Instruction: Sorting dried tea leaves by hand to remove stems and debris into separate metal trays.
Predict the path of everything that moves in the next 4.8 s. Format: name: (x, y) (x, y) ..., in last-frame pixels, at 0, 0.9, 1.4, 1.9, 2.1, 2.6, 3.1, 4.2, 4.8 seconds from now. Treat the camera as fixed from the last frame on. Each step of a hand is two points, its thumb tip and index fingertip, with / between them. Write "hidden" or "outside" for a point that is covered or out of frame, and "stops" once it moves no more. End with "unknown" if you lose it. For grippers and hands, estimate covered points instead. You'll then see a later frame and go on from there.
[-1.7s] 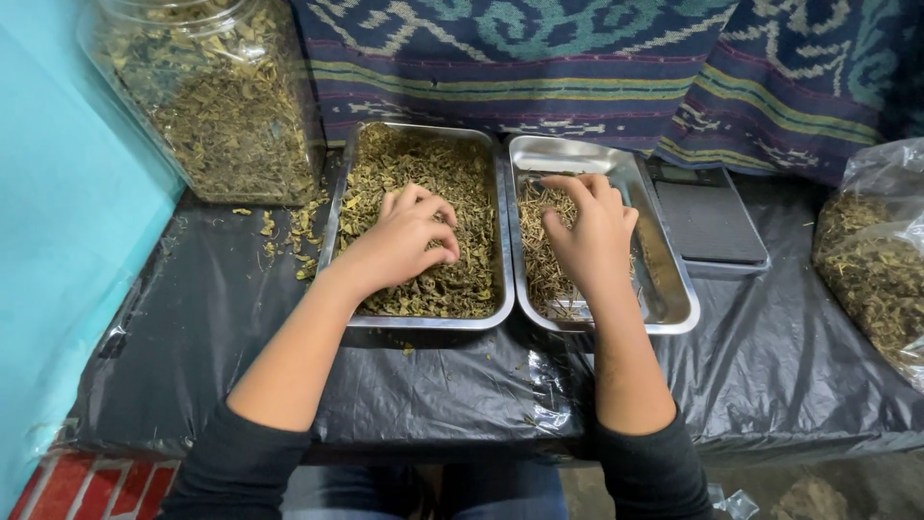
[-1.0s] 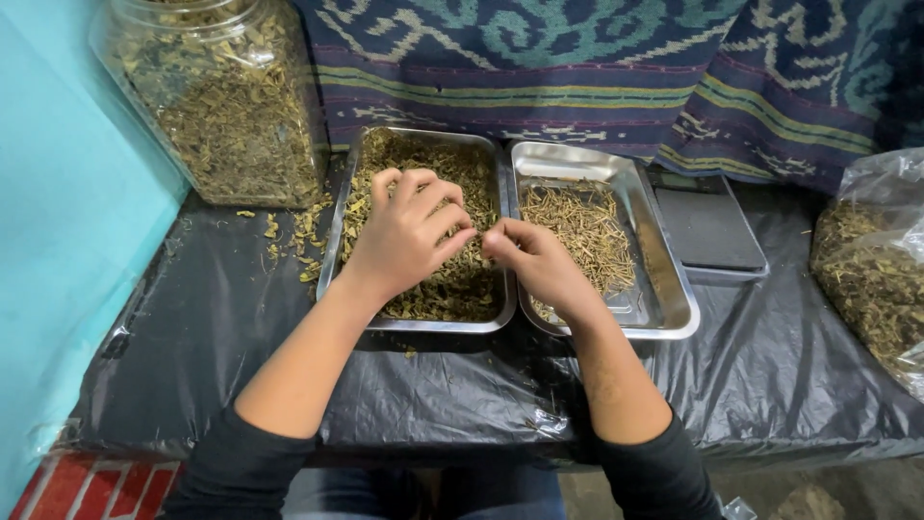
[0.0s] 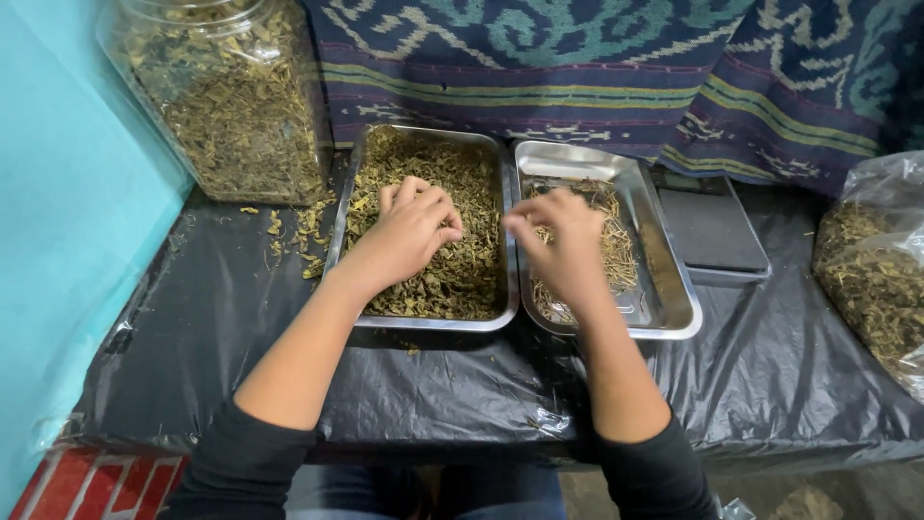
thin dried tea stem: hidden hidden (470, 238) (552, 220) hidden hidden hidden hidden hidden
left hand: (460, 235)/(450, 239) (424, 234)/(424, 233) (468, 232)/(459, 238) (419, 249)/(421, 250) (421, 252)/(420, 257) (442, 250)/(438, 250) (459, 237)/(453, 237) (443, 239)/(439, 244) (444, 243)/(458, 222)
right hand: (505, 221)/(511, 219) (569, 216)/(579, 223) (471, 246)/(473, 235) (553, 225)/(560, 223) (566, 221)/(574, 203) (531, 230)/(536, 201) (465, 251)/(465, 228) (547, 220)/(545, 201) (506, 231)/(499, 213)

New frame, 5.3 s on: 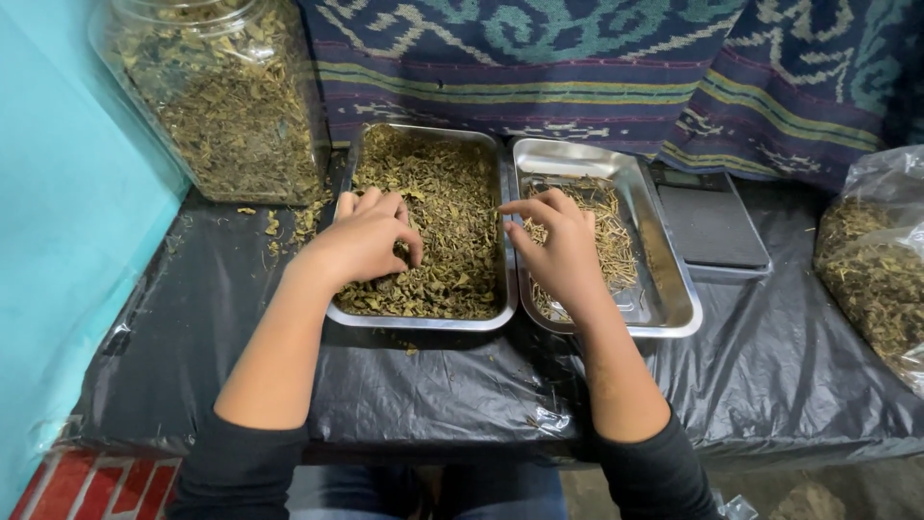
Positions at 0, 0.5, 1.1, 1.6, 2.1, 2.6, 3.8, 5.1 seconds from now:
left hand: (403, 271)/(411, 272) (465, 233)/(463, 233) (385, 254)/(388, 230) (394, 220)/(404, 211) (432, 244)/(433, 238) (459, 238)/(449, 236) (443, 266)/(442, 258) (455, 255)/(457, 254)
right hand: (507, 228)/(501, 212) (467, 256)/(460, 233) (569, 228)/(561, 215) (553, 225)/(544, 209) (545, 228)/(535, 215) (487, 238)/(484, 228) (533, 218)/(536, 209) (507, 240)/(504, 232)

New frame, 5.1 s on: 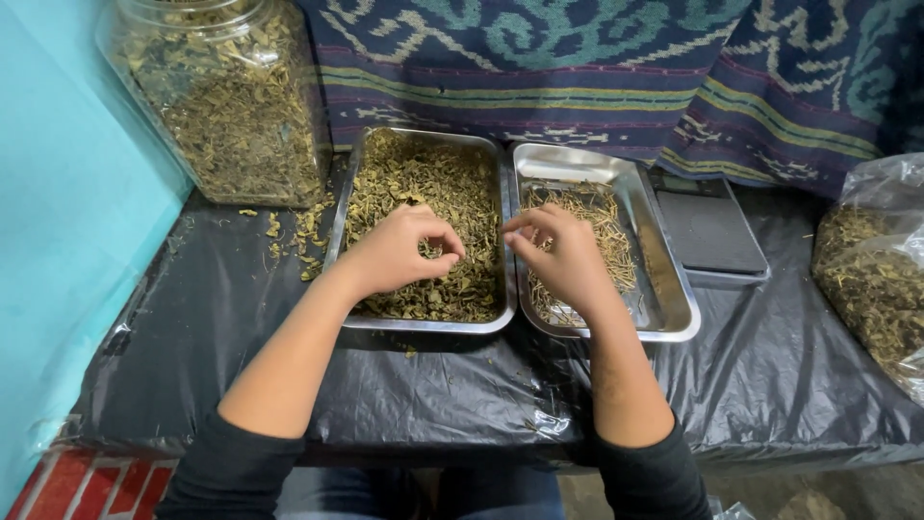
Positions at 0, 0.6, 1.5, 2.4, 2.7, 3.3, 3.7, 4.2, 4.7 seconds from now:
thin dried tea stem: (462, 259) (477, 245) hidden hidden hidden hidden hidden hidden hidden
left hand: (455, 256)/(456, 256) (462, 249)/(459, 240) (445, 239)/(443, 240) (467, 221)/(472, 224) (373, 167)/(385, 156) (415, 219)/(427, 219) (420, 226)/(427, 228) (431, 221)/(428, 226) (469, 248)/(465, 244)
right hand: (506, 243)/(503, 234) (483, 243)/(481, 240) (527, 220)/(532, 225) (489, 234)/(486, 230) (578, 211)/(574, 209) (556, 221)/(574, 173) (543, 224)/(558, 176) (541, 225)/(553, 179) (464, 262)/(464, 255)

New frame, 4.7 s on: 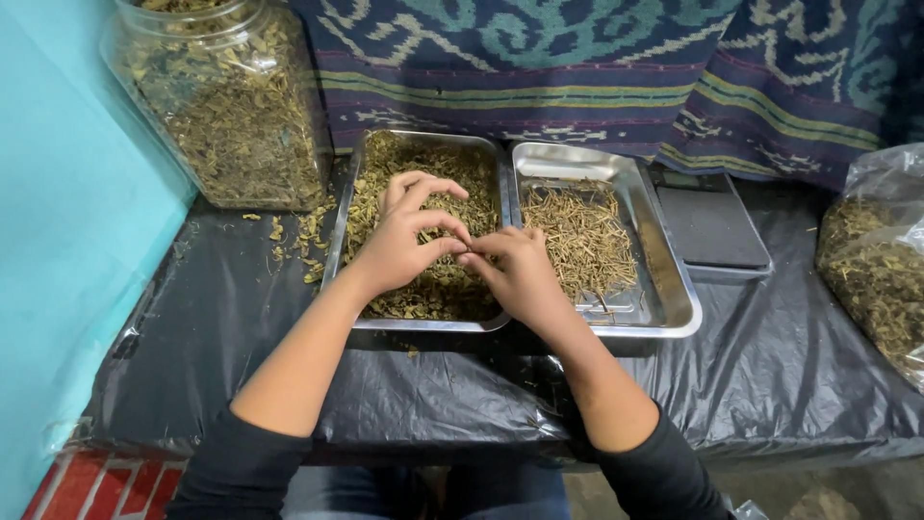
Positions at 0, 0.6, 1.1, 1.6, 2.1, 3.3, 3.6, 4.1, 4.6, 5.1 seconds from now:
dried tea stem with leaf: (468, 250) (467, 245) (466, 247) (483, 228) hidden hidden hidden hidden hidden hidden
left hand: (467, 248)/(463, 243) (460, 237)/(453, 229) (462, 239)/(456, 244) (460, 227)/(456, 228) (416, 195)/(422, 187) (400, 227)/(411, 212) (415, 259)/(409, 256) (438, 223)/(433, 233) (421, 240)/(418, 234) (415, 228)/(418, 226)
right hand: (462, 262)/(462, 254) (468, 253)/(458, 250) (469, 266)/(469, 267) (489, 236)/(483, 228) (593, 228)/(589, 203) (573, 205)/(567, 181) (571, 206)/(563, 182) (501, 229)/(493, 214) (471, 256)/(478, 250) (476, 247)/(480, 244)

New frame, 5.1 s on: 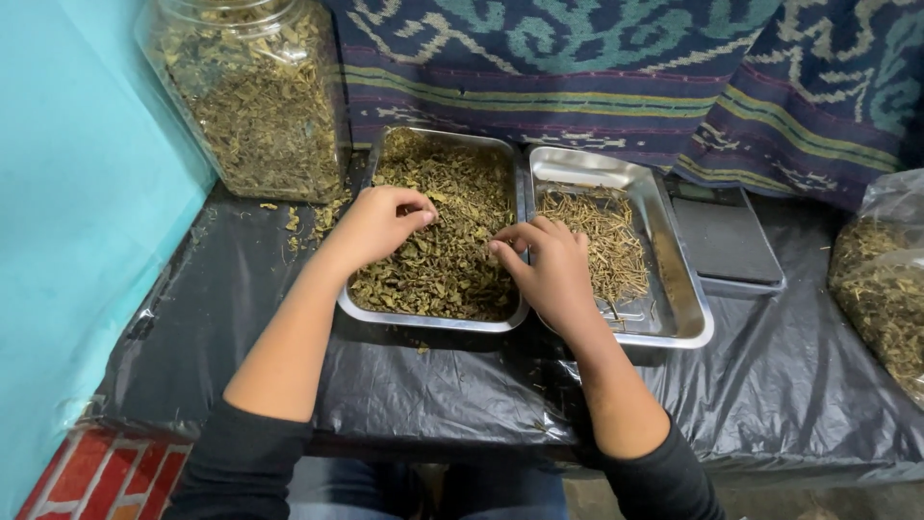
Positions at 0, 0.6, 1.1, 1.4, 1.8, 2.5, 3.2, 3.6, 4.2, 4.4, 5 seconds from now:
left hand: (433, 225)/(436, 224) (433, 229)/(427, 228) (472, 236)/(482, 209) (477, 233)/(486, 209) (403, 195)/(402, 166) (447, 183)/(471, 169) (450, 238)/(470, 238) (452, 309)/(466, 270) (421, 200)/(439, 193) (427, 263)/(447, 241) (447, 234)/(449, 230)
right hand: (493, 247)/(497, 245) (494, 247)/(493, 236) (480, 254)/(478, 240) (491, 245)/(493, 242) (584, 231)/(574, 216) (576, 221)/(571, 202) (567, 222)/(563, 206) (563, 223)/(557, 209) stops

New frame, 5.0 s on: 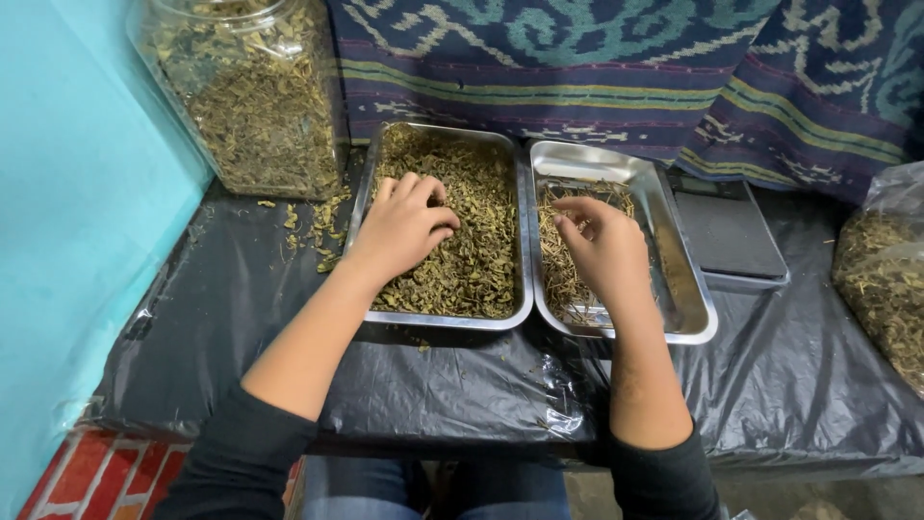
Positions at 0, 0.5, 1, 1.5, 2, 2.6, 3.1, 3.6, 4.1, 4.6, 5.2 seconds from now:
left hand: (447, 232)/(449, 227) (474, 239)/(477, 241) (433, 218)/(453, 208) (447, 234)/(443, 236) (457, 226)/(466, 219) (461, 255)/(458, 256) (476, 239)/(477, 233) (482, 243)/(482, 224) (400, 306)/(420, 267) (444, 238)/(452, 226) (430, 215)/(446, 201)
right hand: (559, 223)/(553, 208) (504, 245)/(501, 229) (581, 222)/(581, 221) (565, 223)/(571, 205) (564, 224)/(566, 206) (559, 224)/(561, 208) (539, 228)/(538, 209) (479, 258)/(477, 252) (574, 227)/(592, 242) (563, 222)/(572, 229) (559, 223)/(563, 223)

